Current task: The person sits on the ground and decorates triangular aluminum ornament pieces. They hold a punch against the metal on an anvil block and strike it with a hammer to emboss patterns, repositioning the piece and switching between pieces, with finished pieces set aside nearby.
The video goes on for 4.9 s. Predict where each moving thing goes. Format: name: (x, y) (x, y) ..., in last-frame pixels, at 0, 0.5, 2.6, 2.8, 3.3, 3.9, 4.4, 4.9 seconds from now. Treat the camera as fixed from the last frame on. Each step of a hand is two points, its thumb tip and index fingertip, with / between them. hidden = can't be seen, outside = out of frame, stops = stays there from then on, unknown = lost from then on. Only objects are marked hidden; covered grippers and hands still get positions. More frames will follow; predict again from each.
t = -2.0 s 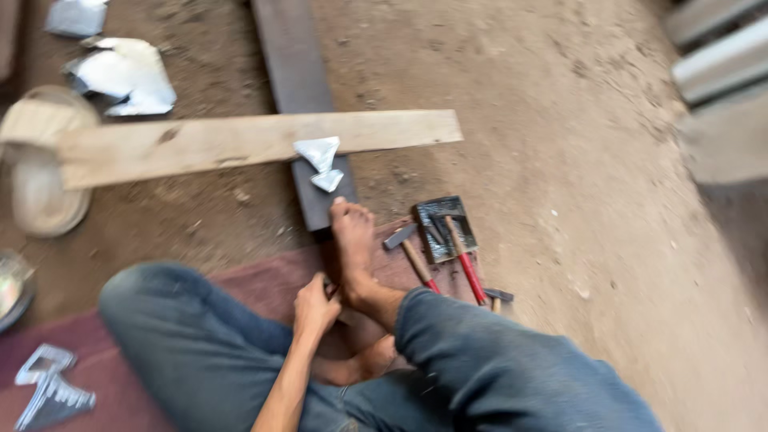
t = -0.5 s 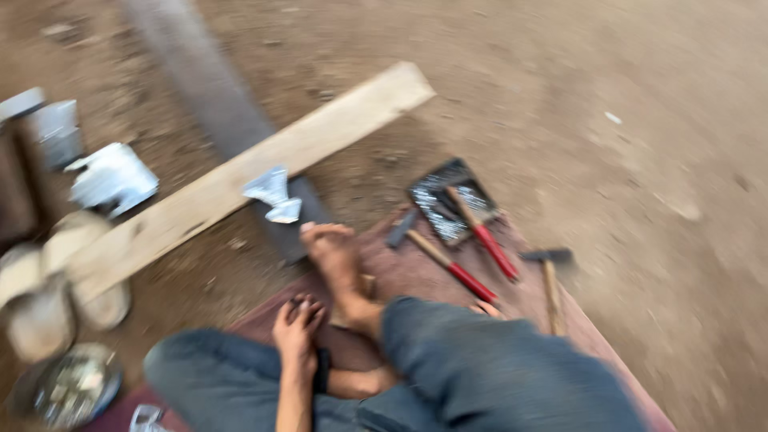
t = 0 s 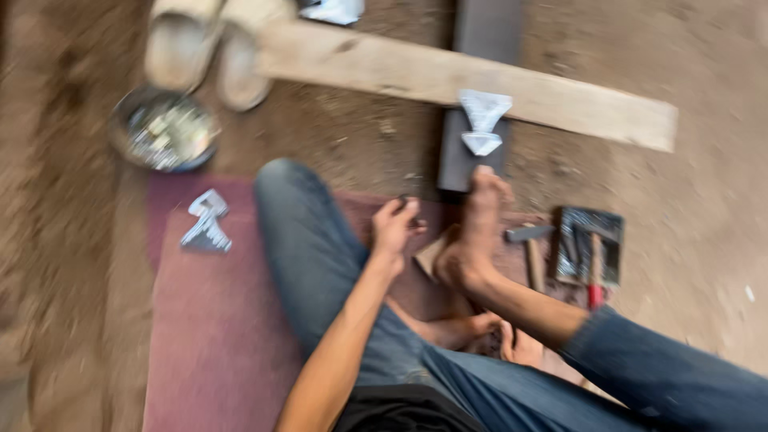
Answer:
thick steel punch: (410, 212) (396, 214) hidden hidden (444, 132) (443, 140) (445, 133) (448, 135)
left hand: (420, 189)/(424, 187) (402, 191)/(402, 199) unknown
right hand: (457, 211)/(472, 182) (428, 228)/(433, 224) unknown

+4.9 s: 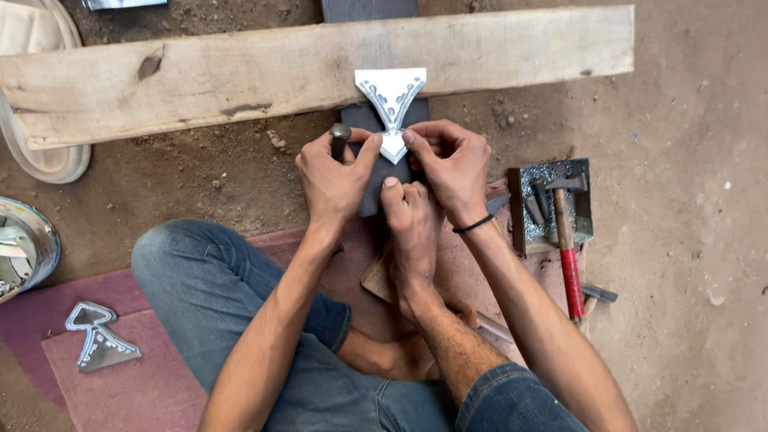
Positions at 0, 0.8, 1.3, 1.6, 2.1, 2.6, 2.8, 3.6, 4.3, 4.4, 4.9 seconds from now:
thick steel punch: (340, 142) (331, 107) (386, 127) (398, 132) (390, 124) (399, 122) (404, 123) (396, 111) (405, 115) (414, 123) (415, 127)
large hammer with red grip: (497, 204) (497, 204) (497, 204) (495, 223) (492, 251) (698, 288) (503, 179) (564, 161) outside (547, 160) (558, 155)
left hand: (377, 135)/(368, 134) (335, 121)/(332, 93) (387, 143)/(389, 119) (390, 145)/(398, 117) (392, 136)/(394, 107) (392, 138)/(401, 107) (390, 132)/(406, 103) (393, 131)/(398, 99) (397, 133)/(401, 97) (397, 138)/(405, 104) (399, 137)/(407, 104)
right hand: (409, 131)/(409, 130) (407, 140)/(409, 139) (411, 146)/(413, 145) (455, 147)/(456, 133) (415, 167)/(422, 146) (408, 166)/(415, 143) (517, 265)/(517, 250) (556, 274)/(548, 277) (615, 296)/(591, 286) (565, 272)/(559, 277) (565, 265)/(553, 274)

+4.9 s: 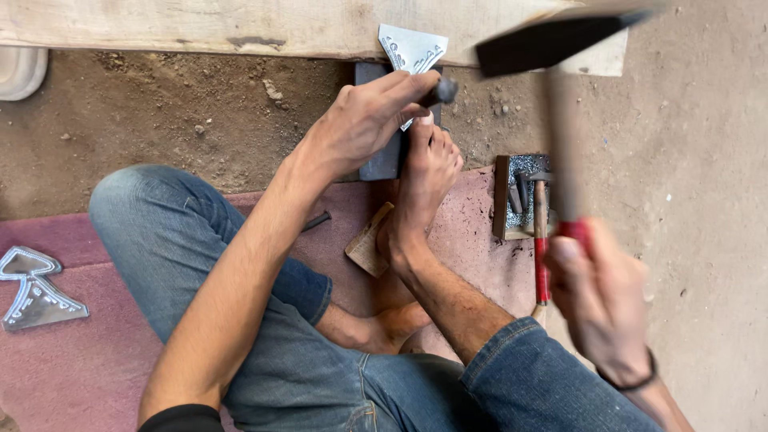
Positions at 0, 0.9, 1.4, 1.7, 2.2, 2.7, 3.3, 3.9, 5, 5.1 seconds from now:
thick steel punch: (436, 95) (420, 69) (420, 76) (416, 70) (408, 69) (417, 78) (423, 85) (428, 89) (418, 79) (427, 93)
large hammer with red grip: (562, 144) (542, 162) (641, 193) (507, 159) (567, 153) (567, 169) (748, 307) (524, 173) (728, 298) (689, 205)
left hand: (416, 103)/(432, 67) (411, 88)/(429, 58) (409, 91)/(424, 58) (403, 82)/(418, 58) (405, 83)/(417, 50) (405, 92)/(428, 64) (405, 100)/(426, 67) (409, 102)/(426, 73) (403, 95)/(423, 64) (403, 100)/(427, 70)
right hand: (575, 242)/(554, 253) (528, 225)/(532, 218) (553, 230)/(556, 216) (510, 223)/(504, 224) (577, 250)/(536, 249) (585, 255)/(555, 253) (669, 289)/(602, 267) (564, 249)/(544, 257) (663, 274)/(608, 260) (586, 255)/(562, 251)

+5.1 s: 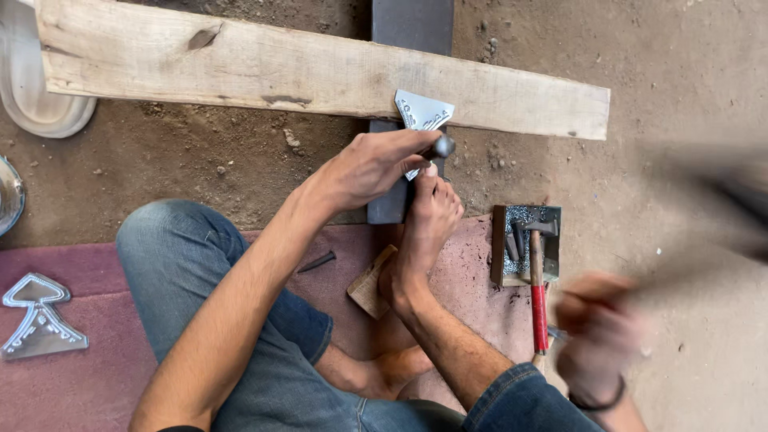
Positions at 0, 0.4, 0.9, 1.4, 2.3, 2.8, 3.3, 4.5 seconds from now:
thick steel punch: (437, 150) (436, 145) (443, 154) (447, 159) (442, 153) (434, 142) (392, 112) (367, 140)
large hammer with red grip: (678, 264) (716, 341) (592, 244) (534, 231) (555, 231) (622, 237) (523, 223) (459, 217)
left hand: (414, 155)/(437, 131) (420, 155)/(442, 130) (417, 159)/(443, 135) (423, 163)/(445, 137) (420, 160)/(441, 133) (420, 153)/(446, 130) (397, 122)/(403, 111) (393, 151)/(382, 158)
right hand: (586, 307)/(562, 302) (630, 326)/(576, 323) (576, 305)/(553, 299) (569, 309)/(548, 309) (570, 306)/(550, 308) (600, 313)/(565, 311) (527, 287)/(512, 294) (454, 235)/(454, 240)

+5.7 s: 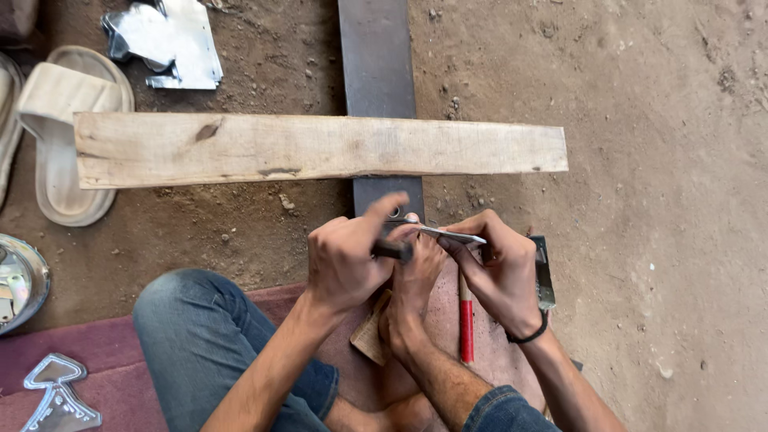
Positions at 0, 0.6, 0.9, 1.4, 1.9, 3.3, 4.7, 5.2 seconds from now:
triangular aluminum ornament piece: (442, 233) (408, 239) (424, 234) (421, 180) (427, 171) (397, 192) stops
thick steel punch: (391, 250) (351, 213) (377, 226) (372, 189) (373, 173) (388, 187) (409, 196) (407, 204)
large hammer with red grip: (466, 312) (466, 312) (466, 312) (466, 312) (466, 312) (466, 312) (552, 253) (476, 238)
left hand: (411, 230)/(402, 202) (381, 201)/(385, 233) (411, 225)/(405, 235) (399, 191)/(385, 189) (402, 172)/(389, 167) (392, 198)/(397, 179) (399, 211)/(407, 190) (400, 212)/(409, 187)
right hand: (449, 247)/(455, 236) (412, 256)/(430, 249) (425, 244)/(435, 239) (433, 205)/(429, 194) (443, 187)/(438, 177) (410, 213)/(411, 200) (523, 297)/(566, 250) (496, 295)/(516, 243)

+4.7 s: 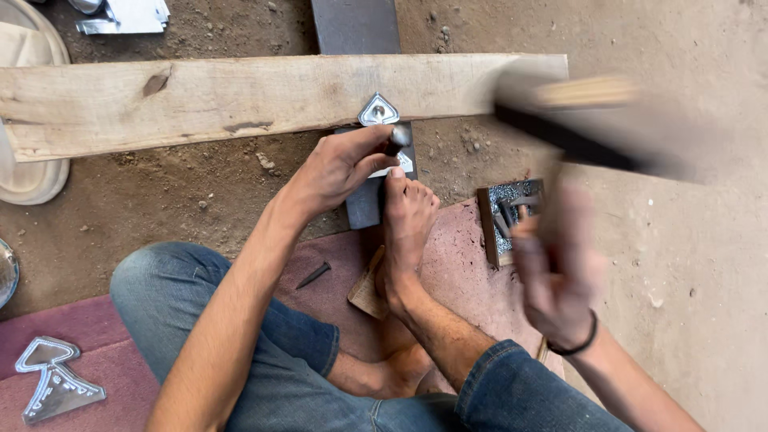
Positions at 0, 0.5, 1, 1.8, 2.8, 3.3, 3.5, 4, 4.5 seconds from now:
thick steel punch: (396, 142) (395, 150) (392, 136) (396, 139) (391, 137) (386, 129) (402, 149) (400, 152) (393, 134)
large hammer with red grip: (556, 192) (472, 183) (691, 215) (492, 188) (606, 182) (703, 238) (474, 191) (477, 191) (525, 180)
left hand: (387, 159)/(394, 134) (388, 160)/(395, 130) (389, 152)/(392, 120) (393, 157)/(396, 134) (389, 151)/(390, 128) (387, 146)/(392, 118) (392, 158)/(403, 136) (391, 157)/(399, 127) (390, 151)/(397, 127)
right hand: (526, 242)/(575, 187) (496, 241)/(517, 184) (653, 256)/(613, 243) (517, 247)/(529, 187) (594, 256)/(604, 211) (576, 254)/(609, 203) (511, 245)/(532, 195) (503, 252)/(516, 201) (553, 251)/(548, 219)

